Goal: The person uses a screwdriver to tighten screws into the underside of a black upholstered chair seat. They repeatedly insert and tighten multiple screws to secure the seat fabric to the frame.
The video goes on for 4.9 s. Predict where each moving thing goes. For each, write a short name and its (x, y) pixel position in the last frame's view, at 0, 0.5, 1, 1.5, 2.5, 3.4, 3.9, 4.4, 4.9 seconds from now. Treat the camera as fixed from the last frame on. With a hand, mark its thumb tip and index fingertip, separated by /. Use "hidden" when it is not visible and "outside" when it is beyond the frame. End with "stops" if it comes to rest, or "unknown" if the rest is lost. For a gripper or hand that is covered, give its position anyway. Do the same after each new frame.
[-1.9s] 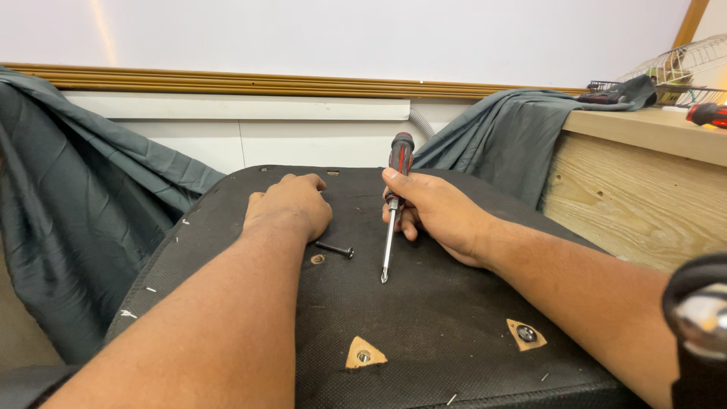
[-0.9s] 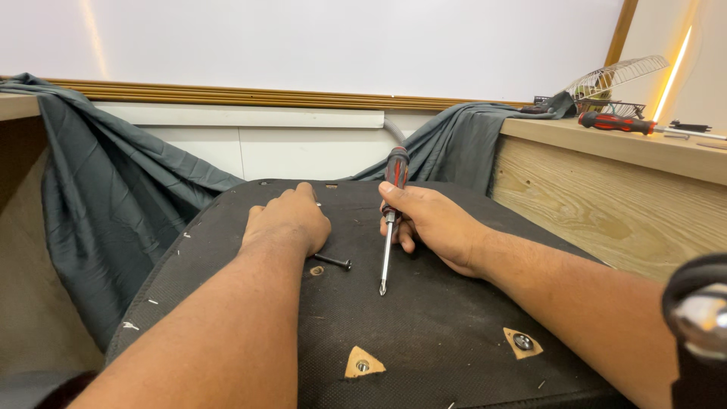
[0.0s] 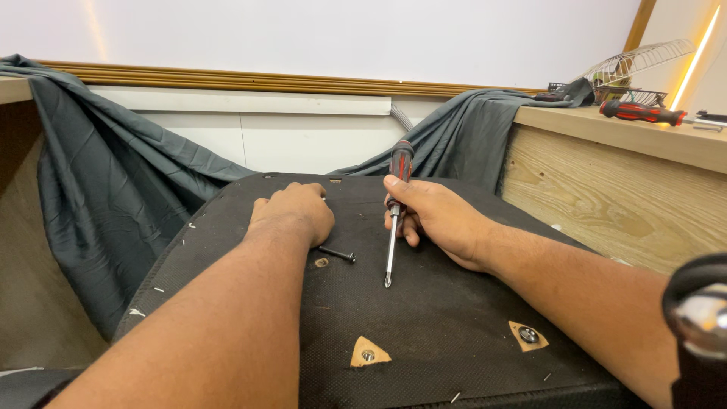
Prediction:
red and black Phillips screwdriver: (396, 201) (398, 200) (397, 200) (401, 198) (399, 200) (398, 178) (393, 189) stops
black screw with washer: (338, 254) (338, 254) (338, 254) (338, 254) (338, 254) (338, 254) (345, 261) (348, 262) (350, 264)
left hand: (313, 213)/(320, 201) (312, 210)/(311, 197) (315, 209)/(319, 198) (314, 206)/(316, 188) (313, 210)/(310, 196) (318, 211)/(321, 194) (316, 208)/(308, 191) (318, 211)/(318, 197) (317, 210)/(307, 196)
right hand: (391, 176)/(388, 212) (392, 176)/(389, 209) (392, 177)/(390, 213) (393, 176)/(395, 214) (393, 176)/(393, 212) (404, 156)/(392, 182) (400, 163)/(385, 186) (397, 163)/(383, 187) (392, 168)/(381, 193)

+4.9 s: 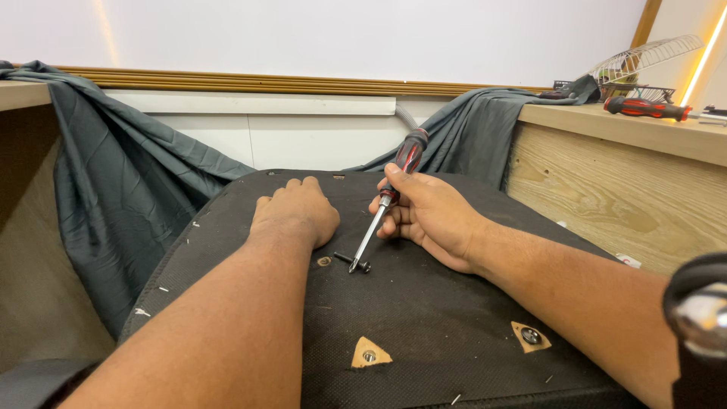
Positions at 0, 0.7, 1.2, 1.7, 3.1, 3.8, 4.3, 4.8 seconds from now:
red and black Phillips screwdriver: (391, 190) (392, 191) (392, 192) (396, 187) (418, 171) (388, 171) (372, 140) (347, 148)
black screw with washer: (353, 261) (354, 261) (356, 262) (357, 260) (359, 218) hidden hidden hidden
left hand: (320, 208)/(311, 194) (318, 212)/(311, 196) (321, 209)/(316, 196) (320, 211)/(313, 196) (364, 233)/(356, 236) (334, 252)/(317, 252) (338, 258)/(311, 259) (341, 251)/(307, 261)
right hand: (394, 166)/(383, 191) (395, 166)/(384, 191) (395, 166)/(384, 191) (401, 162)/(389, 186) (432, 152)/(406, 175) (394, 149)/(381, 172) (370, 125)/(364, 139) (337, 144)/(338, 152)

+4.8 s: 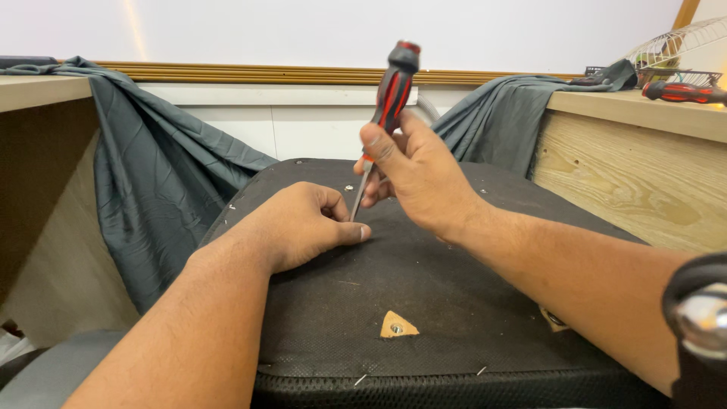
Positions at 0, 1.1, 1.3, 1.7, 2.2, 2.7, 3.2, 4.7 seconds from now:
red and black Phillips screwdriver: (378, 134) (366, 133) (356, 135) (352, 141) (332, 141) (345, 139) (359, 140) (353, 141)
left hand: (371, 235)/(338, 245) (368, 240)/(345, 237) (366, 246)/(340, 243) (357, 230)/(350, 219) (325, 200)/(315, 196) (339, 207)/(332, 192) (349, 224)/(339, 198) (341, 206)/(334, 197)
right hand: (370, 129)/(370, 138) (348, 184)/(347, 146) (344, 189)/(343, 148) (344, 202)/(334, 185) (338, 210)/(328, 198) (342, 206)/(335, 194) (346, 204)/(343, 194) (346, 201)/(337, 196)

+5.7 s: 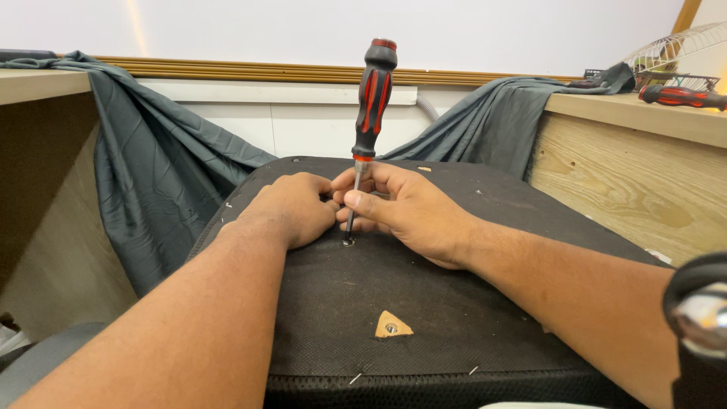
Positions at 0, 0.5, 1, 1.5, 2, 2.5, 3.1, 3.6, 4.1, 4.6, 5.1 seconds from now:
red and black Phillips screwdriver: (366, 140) (364, 139) (405, 134) (516, 129) (526, 135) (514, 140) (512, 139) (536, 141) (542, 142) (542, 143) (534, 144)
black screw with washer: (348, 241) (349, 241) (323, 253) stops
black screw with washer: hidden hidden hidden hidden (540, 234) (540, 234) (532, 234) (527, 234) stops
left hand: (334, 208)/(334, 194) (337, 206)/(336, 194) (326, 207)/(336, 200) (358, 199)/(339, 191) (422, 210)/(404, 194) (495, 223)/(488, 204) (520, 221)/(508, 215) (536, 227)/(516, 225) (532, 241)/(508, 238) (530, 228)/(523, 227) (532, 231)/(521, 229)
right hand: (352, 198)/(338, 190) (351, 195)/(338, 193) (381, 173)/(375, 178) (486, 154)/(487, 157) (499, 155)/(493, 155) (498, 168)/(482, 160) (523, 107)/(476, 136) (574, 99)/(527, 148) (591, 90)/(533, 149) (597, 88)/(535, 153) (582, 92)/(526, 152)

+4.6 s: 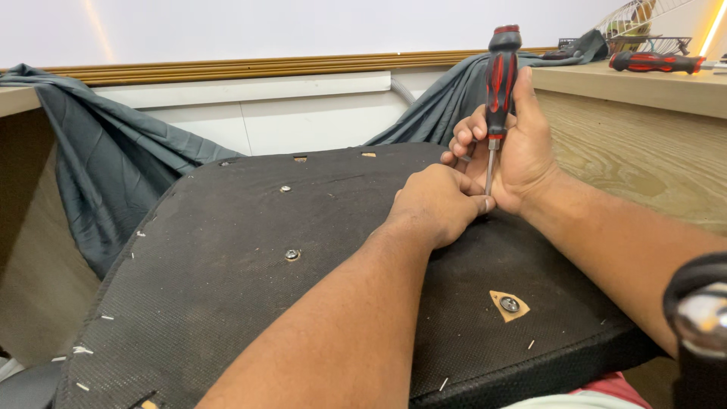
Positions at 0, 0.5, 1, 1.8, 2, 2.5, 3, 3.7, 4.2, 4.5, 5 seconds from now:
red and black Phillips screwdriver: (496, 123) (489, 125) (500, 125) (494, 126) (493, 125) (491, 126) (483, 127) (474, 130) (482, 129) (496, 127) (513, 122)
left hand: (492, 206)/(486, 206) (494, 208)/(484, 208) (494, 206)/(484, 202) (493, 209)/(487, 209) (493, 202)/(487, 204) (500, 204)/(490, 190) (499, 205)/(487, 198) (494, 208)/(479, 207) (502, 204)/(479, 204) (503, 202)/(494, 187) (506, 206)/(489, 195)
right hand: (542, 66)/(491, 133) (528, 71)/(482, 133) (539, 71)/(495, 129) (528, 75)/(490, 133) (527, 76)/(479, 133) (518, 85)/(471, 137) (503, 93)/(461, 146) (494, 94)/(459, 134) (528, 86)/(475, 136) (491, 97)/(485, 136) (479, 115)/(481, 143)

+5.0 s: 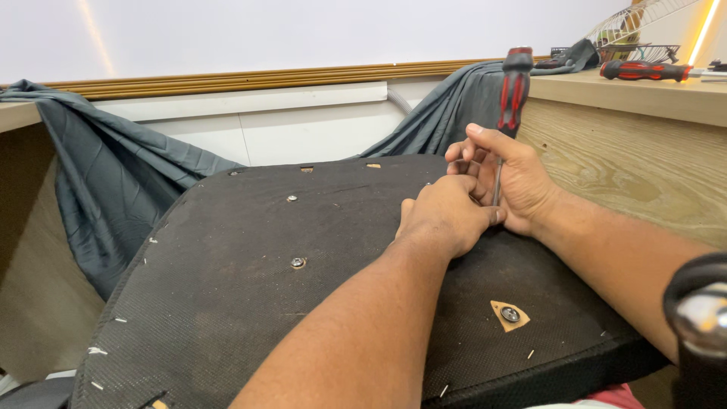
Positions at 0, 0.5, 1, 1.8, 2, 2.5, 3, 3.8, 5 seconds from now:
red and black Phillips screwdriver: (507, 134) (489, 136) (489, 137) (520, 137) (520, 136) (510, 141) (491, 130) (445, 150) (299, 119)
black screw with washer: hidden hidden hidden (499, 213) hidden hidden hidden hidden (383, 202)
left hand: (501, 216)/(485, 205) (499, 216)/(485, 201) (503, 214)/(482, 209) (493, 227)/(475, 228) (492, 226)/(482, 225) (443, 204)/(420, 208) (397, 209)/(388, 198) (411, 212)/(404, 203) (322, 153)/(324, 156)
right hand: (474, 127)/(476, 155) (467, 133)/(468, 155) (471, 132)/(474, 150) (509, 114)/(513, 136) (509, 114)/(511, 137) (501, 119)/(503, 141) (487, 113)/(471, 127) (426, 147)/(421, 154) (392, 203)/(377, 191)

